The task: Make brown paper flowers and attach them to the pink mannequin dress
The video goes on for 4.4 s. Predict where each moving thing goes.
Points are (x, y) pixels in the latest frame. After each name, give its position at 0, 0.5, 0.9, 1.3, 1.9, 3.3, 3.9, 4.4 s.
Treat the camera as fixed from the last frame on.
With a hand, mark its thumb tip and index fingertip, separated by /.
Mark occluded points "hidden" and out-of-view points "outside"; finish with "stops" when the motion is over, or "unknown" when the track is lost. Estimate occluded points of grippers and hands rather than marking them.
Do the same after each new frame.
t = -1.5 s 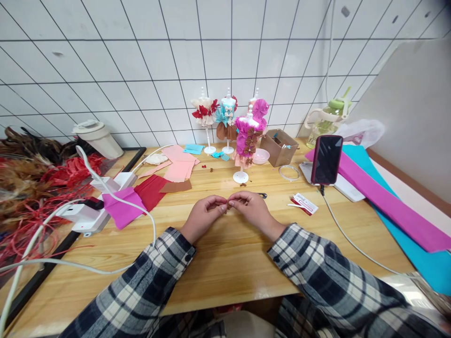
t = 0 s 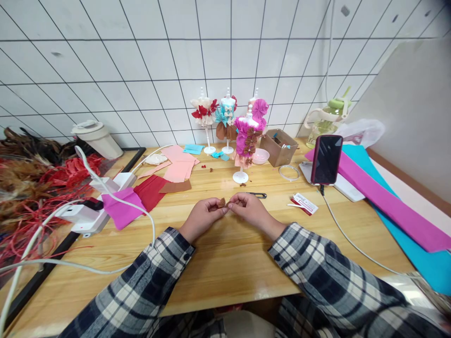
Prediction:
small brown paper flower: (225, 203) (226, 205) (226, 204) (226, 201) (241, 187) (244, 136) (248, 136) (252, 136)
mannequin in pink dress: (245, 146) (245, 146) (245, 146) (245, 146) (245, 146) (245, 154) stops
left hand: (231, 210)/(222, 214) (228, 207)/(227, 209) (228, 205)/(226, 207) (225, 204)/(226, 205) (230, 183)/(227, 176) (242, 181)/(243, 186) (245, 184)/(246, 187) (247, 185)/(247, 188)
right hand: (228, 206)/(230, 207) (230, 204)/(228, 200) (228, 203)/(228, 203) (229, 201)/(232, 202) (245, 185)/(246, 186) (253, 135)/(262, 133) (256, 132)/(263, 132) (261, 133)/(259, 128)

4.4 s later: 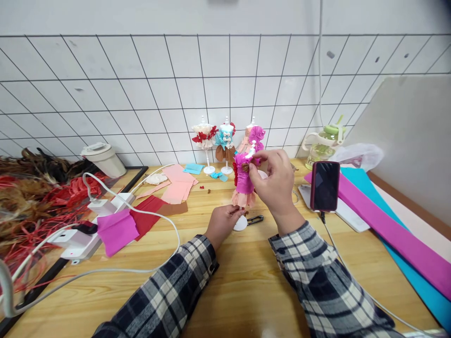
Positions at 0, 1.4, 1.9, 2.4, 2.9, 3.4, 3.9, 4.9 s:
left hand: (244, 212)/(245, 213) (241, 212)/(243, 213) (243, 213)/(245, 214) (239, 210)/(240, 211) (237, 203)/(236, 204) (210, 195)/(214, 187) (213, 197)/(215, 193) (230, 234)/(229, 213)
right hand: (255, 166)/(253, 161) (251, 172)/(248, 170) (256, 166)/(255, 166) (260, 167)/(256, 160) (252, 210)/(246, 207) (250, 214)/(249, 213) (247, 211)/(246, 210) (260, 204)/(253, 200)

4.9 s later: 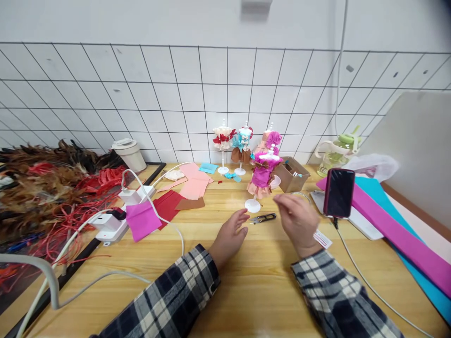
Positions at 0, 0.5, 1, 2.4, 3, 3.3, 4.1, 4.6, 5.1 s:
brown crepe paper sheet: (191, 204) (191, 204) (191, 204) (191, 204) (191, 204) (191, 204) (194, 194) (201, 192) (213, 203)
left hand: (248, 228)/(247, 209) (247, 231)/(253, 221) (248, 231)/(254, 224) (249, 230)/(255, 225) (249, 231)/(255, 225) (236, 218)/(242, 213) (189, 201)/(187, 200) (196, 201)/(199, 194) (217, 206)/(217, 212)
right hand: (280, 201)/(274, 197) (310, 194)/(309, 183) (346, 214)/(341, 202) (336, 211)/(337, 205) (336, 211)/(337, 205) (342, 209)/(349, 200) (231, 220)/(228, 210) (244, 215)/(239, 214) (243, 216)/(238, 207)

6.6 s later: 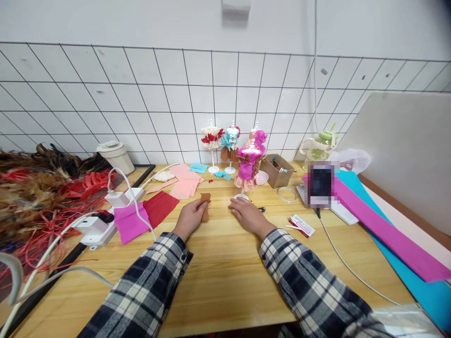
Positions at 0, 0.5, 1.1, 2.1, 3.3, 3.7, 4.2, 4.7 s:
brown crepe paper sheet: (205, 204) (205, 204) (210, 207) (232, 225) (227, 214) (229, 217) stops
black thread snips: (261, 209) (244, 214) (250, 207) (259, 212) stops
left hand: (207, 203)/(208, 201) (207, 203)/(208, 200) (218, 211)/(214, 196) (236, 238)/(228, 205) (231, 227)/(229, 221) (231, 226)/(232, 228) stops
right hand: (234, 210)/(229, 208) (254, 209)/(245, 209) (255, 210)/(253, 208) (237, 207)/(238, 208) (342, 188)/(339, 184) (327, 199)/(325, 191) (328, 196)/(328, 192) unknown

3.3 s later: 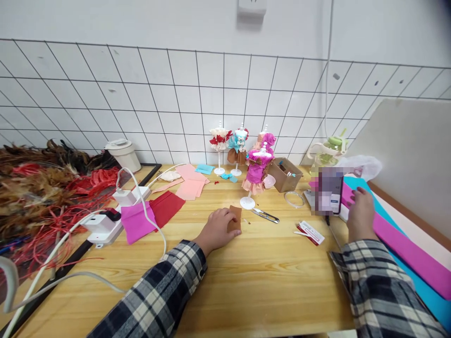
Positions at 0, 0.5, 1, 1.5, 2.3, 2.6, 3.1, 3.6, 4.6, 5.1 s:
left hand: (239, 230)/(237, 223) (239, 229)/(240, 231) (239, 229)/(240, 231) (239, 229)/(240, 230) (238, 229)/(239, 231) (237, 229)/(239, 231) (238, 229)/(239, 231) (238, 229)/(240, 230) (238, 225)/(235, 225) (230, 217)/(232, 217)
right hand: (355, 195)/(352, 191) (338, 206)/(336, 198) (339, 203)/(338, 199) unknown

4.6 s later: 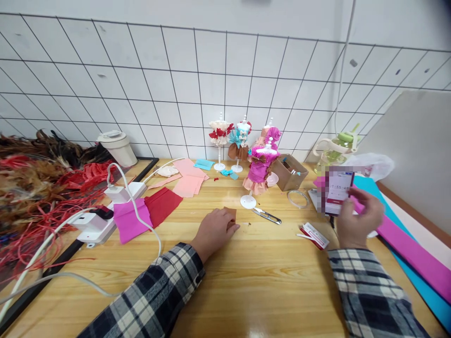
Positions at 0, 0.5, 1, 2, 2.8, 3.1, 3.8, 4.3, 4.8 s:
brown crepe paper sheet: (230, 215) (226, 214) (227, 209) (224, 208) (224, 209) (224, 209) (223, 209) (223, 209) (221, 215)
left hand: (237, 226)/(234, 225) (229, 218)/(230, 217) (231, 225)/(232, 215) (224, 220)/(225, 217) (225, 222)/(229, 219) (225, 222)/(229, 219) (222, 224)/(228, 219) (222, 224)/(227, 219) (224, 223)/(226, 222)

